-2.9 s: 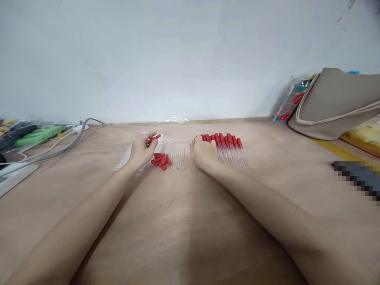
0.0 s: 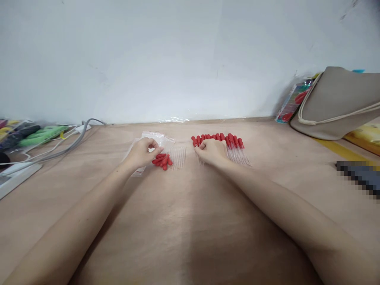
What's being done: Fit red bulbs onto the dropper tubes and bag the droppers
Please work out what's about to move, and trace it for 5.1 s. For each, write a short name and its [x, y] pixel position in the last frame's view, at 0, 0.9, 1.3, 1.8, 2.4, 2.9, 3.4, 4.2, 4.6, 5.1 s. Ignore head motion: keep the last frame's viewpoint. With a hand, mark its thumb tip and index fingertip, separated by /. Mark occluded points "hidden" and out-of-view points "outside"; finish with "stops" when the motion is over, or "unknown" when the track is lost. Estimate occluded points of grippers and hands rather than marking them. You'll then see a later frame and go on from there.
red rubber bulb: hidden [158, 156] [161, 151] [187, 162] [186, 167] [189, 171] [189, 171] [197, 139] hidden hidden
clear dropper tube: hidden hidden [179, 156] [200, 158] [199, 166] [200, 170] [199, 171] [200, 153] hidden hidden
left hand: [162, 148]/[157, 150] [161, 152]/[160, 157] [160, 150]/[158, 152] [188, 165]/[191, 163] [190, 169]/[191, 167] [193, 173]/[194, 173] [194, 174]/[195, 172] [162, 153]/[162, 155] [164, 155]/[164, 157] [165, 156]/[160, 154]
right hand: [198, 147]/[200, 154] [182, 151]/[189, 155] [180, 153]/[184, 155] [202, 159]/[202, 160] [205, 168]/[205, 171] [205, 170]/[204, 172] [201, 169]/[203, 175] [198, 142]/[201, 150] [194, 146]/[198, 151] [180, 154]/[187, 158]

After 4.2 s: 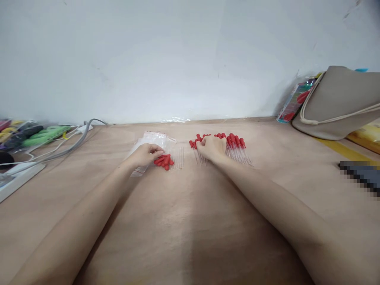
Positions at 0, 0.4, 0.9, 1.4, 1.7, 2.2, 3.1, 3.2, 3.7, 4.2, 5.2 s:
red rubber bulb: hidden hidden [163, 153] [166, 144] [185, 161] [188, 162] [189, 168] [190, 169] [188, 169] [190, 171] [200, 141]
clear dropper tube: hidden hidden [181, 160] [180, 156] [199, 149] [201, 163] [200, 167] [200, 167] [199, 168] [199, 170] [203, 154]
left hand: [164, 153]/[164, 155] [166, 155]/[166, 157] [166, 156]/[162, 154] [168, 145]/[170, 145] [188, 162]/[189, 161] [191, 165]/[192, 163] [193, 169]/[193, 170] [193, 169]/[193, 170] [194, 171]/[192, 170] [195, 172]/[193, 171] [161, 151]/[163, 146]
right hand: [199, 142]/[202, 150] [195, 145]/[200, 151] [181, 154]/[188, 158] [179, 153]/[182, 156] [202, 155]/[201, 155] [209, 166]/[208, 167] [211, 164]/[206, 169] [212, 164]/[205, 169] [204, 166]/[203, 168] [201, 167]/[205, 174] [198, 145]/[201, 153]

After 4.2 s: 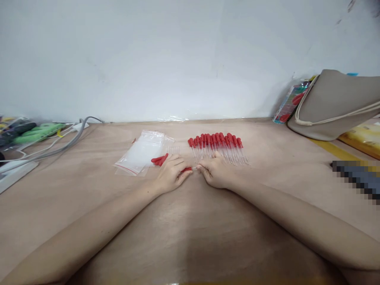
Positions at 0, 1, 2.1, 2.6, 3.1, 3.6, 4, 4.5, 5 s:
red rubber bulb: [187, 169] [197, 140] hidden hidden hidden hidden hidden hidden hidden
clear dropper tube: [197, 169] [200, 154] hidden hidden hidden hidden hidden hidden hidden
red rubber bulb: hidden hidden [168, 151] [166, 143] [181, 159] [185, 163] [187, 167] [186, 169] [191, 151]
clear dropper tube: hidden hidden [186, 155] [188, 149] [197, 158] [197, 163] [197, 166] [196, 168] [200, 160]
left hand: [192, 171]/[191, 170] [158, 150]/[160, 145] [172, 154]/[171, 153] [169, 145]/[168, 144] [185, 162]/[185, 159] [188, 165]/[188, 164] [191, 168]/[190, 169] [192, 170]/[190, 170] [183, 159]/[182, 146]
right hand: [198, 166]/[203, 173] [196, 144]/[199, 152] [186, 153]/[191, 154] [189, 147]/[192, 149] [206, 163]/[200, 160] [202, 166]/[198, 165] [203, 166]/[199, 167] [199, 168]/[199, 172] [198, 160]/[200, 167]

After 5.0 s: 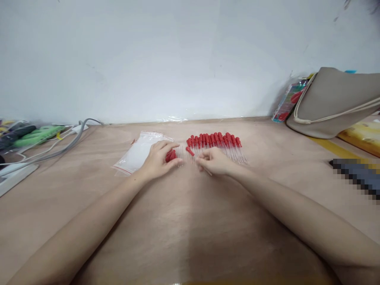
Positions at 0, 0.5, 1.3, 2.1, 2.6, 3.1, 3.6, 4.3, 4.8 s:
red rubber bulb: [190, 151] [195, 138] hidden hidden hidden hidden hidden hidden hidden
clear dropper tube: [199, 161] [198, 151] hidden hidden hidden hidden hidden hidden hidden
red rubber bulb: hidden hidden [167, 154] [182, 158] [184, 160] [184, 164] [185, 168] [187, 162] [198, 137]
clear dropper tube: hidden hidden [185, 155] [197, 159] [197, 161] [195, 164] [196, 167] [198, 164] [201, 150]
left hand: [182, 160]/[181, 147] [177, 158]/[178, 152] [173, 154]/[171, 155] [181, 160]/[186, 157] [184, 163]/[187, 161] [187, 166]/[189, 164] [190, 170]/[191, 169] [187, 166]/[187, 154] [169, 153]/[171, 151]
right hand: [198, 160]/[199, 167] [196, 142]/[200, 149] [187, 153]/[189, 157] [205, 161]/[200, 160] [204, 163]/[201, 163] [202, 167]/[201, 169] [202, 166]/[200, 168] [197, 163]/[200, 167] [199, 141]/[202, 147]

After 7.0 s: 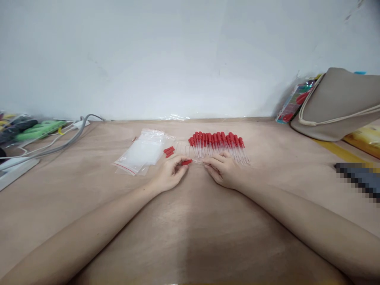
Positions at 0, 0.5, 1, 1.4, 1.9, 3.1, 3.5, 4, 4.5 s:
red rubber bulb: [187, 162] [190, 166] [188, 169] [189, 165] [203, 139] hidden hidden hidden hidden
clear dropper tube: [200, 162] [199, 166] [199, 168] [199, 165] [207, 151] hidden hidden hidden hidden
red rubber bulb: hidden hidden hidden hidden hidden [164, 142] [180, 155] [186, 156] [187, 164]
clear dropper tube: hidden hidden hidden hidden hidden hidden [199, 151] [198, 160] [197, 164]
left hand: [188, 166]/[191, 162] [191, 168]/[193, 168] [193, 171]/[194, 171] [191, 167]/[196, 165] [169, 145]/[170, 142] [167, 145]/[168, 140] [182, 156]/[183, 155] [188, 159]/[189, 159] [190, 165]/[192, 166]
right hand: [207, 166]/[203, 165] [206, 166]/[202, 167] [202, 167]/[201, 170] [199, 165]/[202, 170] [207, 144]/[210, 153] unknown

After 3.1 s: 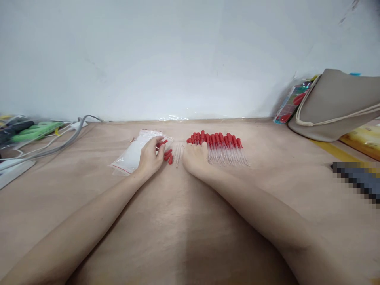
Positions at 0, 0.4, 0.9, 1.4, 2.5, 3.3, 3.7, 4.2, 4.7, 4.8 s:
red rubber bulb: [162, 143] [178, 156] [184, 157] [186, 165] [184, 164] [185, 143] stops
clear dropper tube: hidden [197, 152] [196, 161] [195, 164] [194, 164] hidden hidden [187, 154] stops
red rubber bulb: hidden hidden hidden hidden hidden [169, 152] [171, 149] [166, 148] [186, 161] [186, 161]
clear dropper tube: hidden hidden hidden hidden hidden hidden [177, 155] [190, 142] [200, 161] [199, 162]
left hand: [165, 146]/[166, 141] [180, 157]/[182, 156] [186, 159]/[187, 160] [188, 166]/[190, 167] [189, 168]/[189, 164] [169, 151]/[169, 156] [169, 152]/[170, 151] [169, 149]/[170, 150] [188, 164]/[190, 163] [188, 163]/[190, 163]

